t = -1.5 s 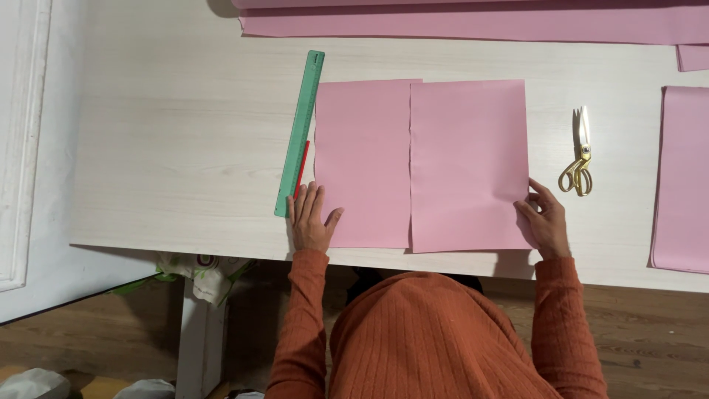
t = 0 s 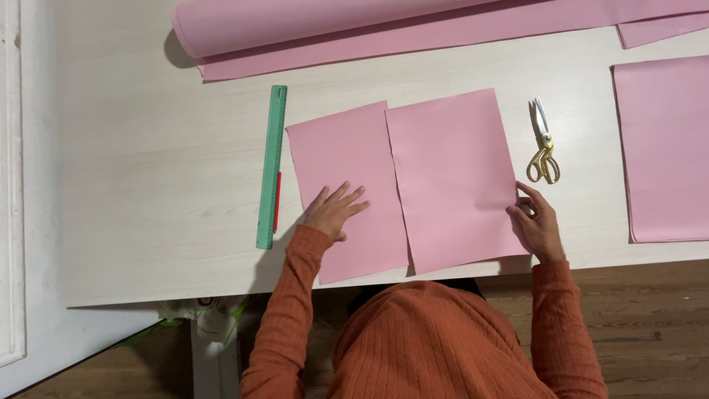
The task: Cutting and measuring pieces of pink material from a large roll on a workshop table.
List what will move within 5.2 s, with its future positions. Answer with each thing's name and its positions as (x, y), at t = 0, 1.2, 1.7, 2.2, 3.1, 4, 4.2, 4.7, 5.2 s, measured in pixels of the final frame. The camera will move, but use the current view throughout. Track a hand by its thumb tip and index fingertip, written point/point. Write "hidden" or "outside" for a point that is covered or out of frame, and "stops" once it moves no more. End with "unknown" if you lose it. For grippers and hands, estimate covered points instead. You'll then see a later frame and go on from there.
right hand: (509, 210)/(515, 184) (460, 254)/(471, 197) (441, 256)/(434, 231) (452, 248)/(432, 233) (422, 278)/(419, 239) (421, 274)/(419, 237) (422, 271)/(421, 232) (425, 261)/(422, 228) (425, 262)/(422, 228)

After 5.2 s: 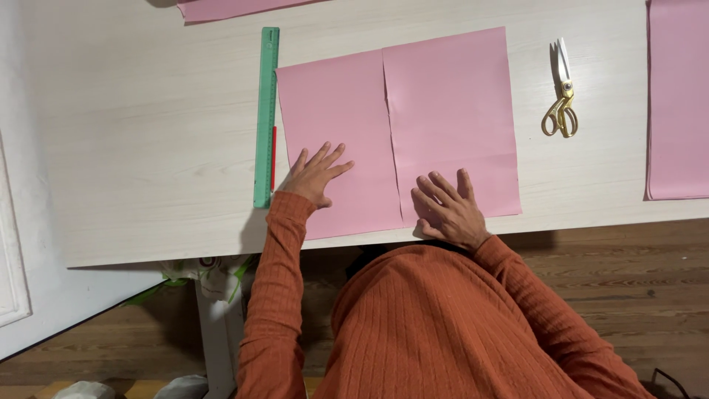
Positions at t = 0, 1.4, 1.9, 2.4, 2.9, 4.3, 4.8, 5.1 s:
green plastic ruler: (266, 117) (266, 117) (254, 120) (229, 124) (272, 123) (320, 144) stops
left hand: (326, 208)/(353, 164) (391, 176)/(370, 106) (265, 179)/(244, 164) (248, 167)/(242, 172) (356, 165)/(351, 158) (320, 117)/(302, 79) (315, 112)/(297, 75) (314, 116)/(296, 79)
right hand: (418, 224)/(414, 190) (413, 230)/(414, 193) (414, 228)/(417, 195) (411, 223)/(416, 191) (407, 183)/(407, 154) (426, 238)/(417, 224) stops

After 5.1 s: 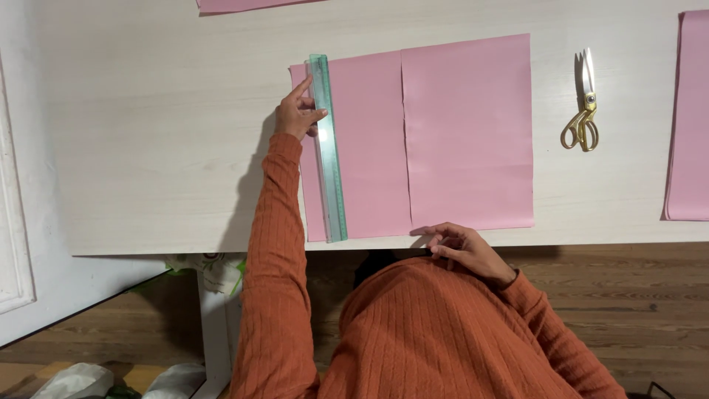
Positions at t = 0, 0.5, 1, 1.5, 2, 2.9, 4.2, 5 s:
green plastic ruler: (328, 147) (332, 147) (331, 147) (331, 149) (332, 152) (321, 156) (395, 185) (404, 171)
left hand: (325, 113)/(308, 74) (329, 112)/(312, 73) (329, 114)/(314, 73) (330, 117)/(315, 75) (329, 121)/(315, 80) (305, 122)/(286, 85) (303, 194)/(292, 189) (332, 186)/(308, 173)
right hand: (436, 250)/(425, 231) (435, 251)/(425, 234) (434, 252)/(425, 234) (435, 249)/(426, 231) (432, 248)/(421, 233) (427, 256)/(415, 240) (477, 174)/(492, 162) (487, 174)/(506, 152)

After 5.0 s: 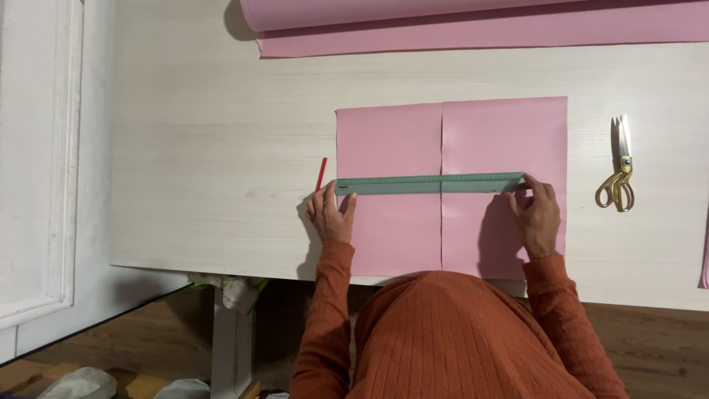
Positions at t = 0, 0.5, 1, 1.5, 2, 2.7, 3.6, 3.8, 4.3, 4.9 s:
green plastic ruler: (430, 184) (427, 184) (418, 189) (417, 189) (413, 191) (406, 183) stops
red pencil: (320, 180) (320, 180) (320, 180) (320, 180) (320, 180) (308, 198) (470, 253) (463, 250) (513, 219) (557, 188)
left hand: (357, 197)/(334, 183) (354, 196)/(331, 181) (354, 202)/(334, 188) (351, 201)/(330, 188) (346, 203)/(328, 192) (297, 207)/(290, 198) (450, 251)/(453, 248) (454, 249)/(447, 240) (427, 221)/(415, 184) (422, 219)/(407, 186)
right hand: (506, 196)/(526, 176) (499, 198)/(521, 177) (496, 204)/(520, 181) (494, 204)/(520, 179) (494, 201)/(513, 177) (517, 203)/(527, 185) (464, 253)/(460, 240) (461, 251)/(455, 250) (499, 220)/(495, 223) (527, 184)/(531, 187)

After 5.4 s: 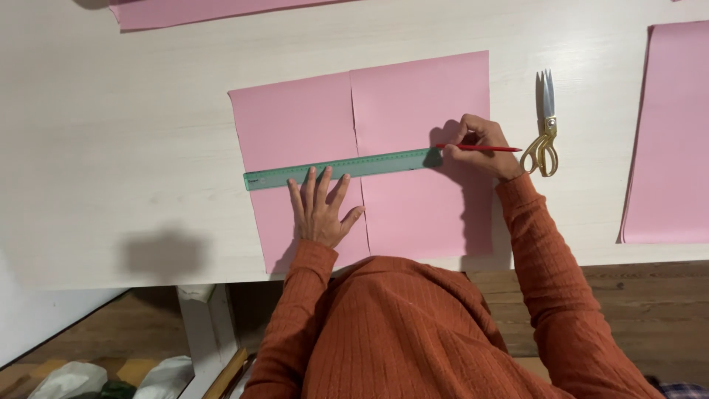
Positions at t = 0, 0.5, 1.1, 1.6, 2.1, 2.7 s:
red pencil: (480, 147) (510, 118) (510, 125) (513, 133) (453, 171) (455, 177)
left hand: (364, 209)/(346, 176) (364, 209)/(346, 177) (368, 210)/(350, 176) (368, 213)/(350, 177) (372, 220)/(350, 178) (373, 223)/(349, 179)
right hand: (450, 148)/(464, 146) (508, 116)/(492, 110) (496, 113)/(486, 124) (475, 137)/(478, 133) (429, 175)/(427, 152) (425, 190)/(427, 155)

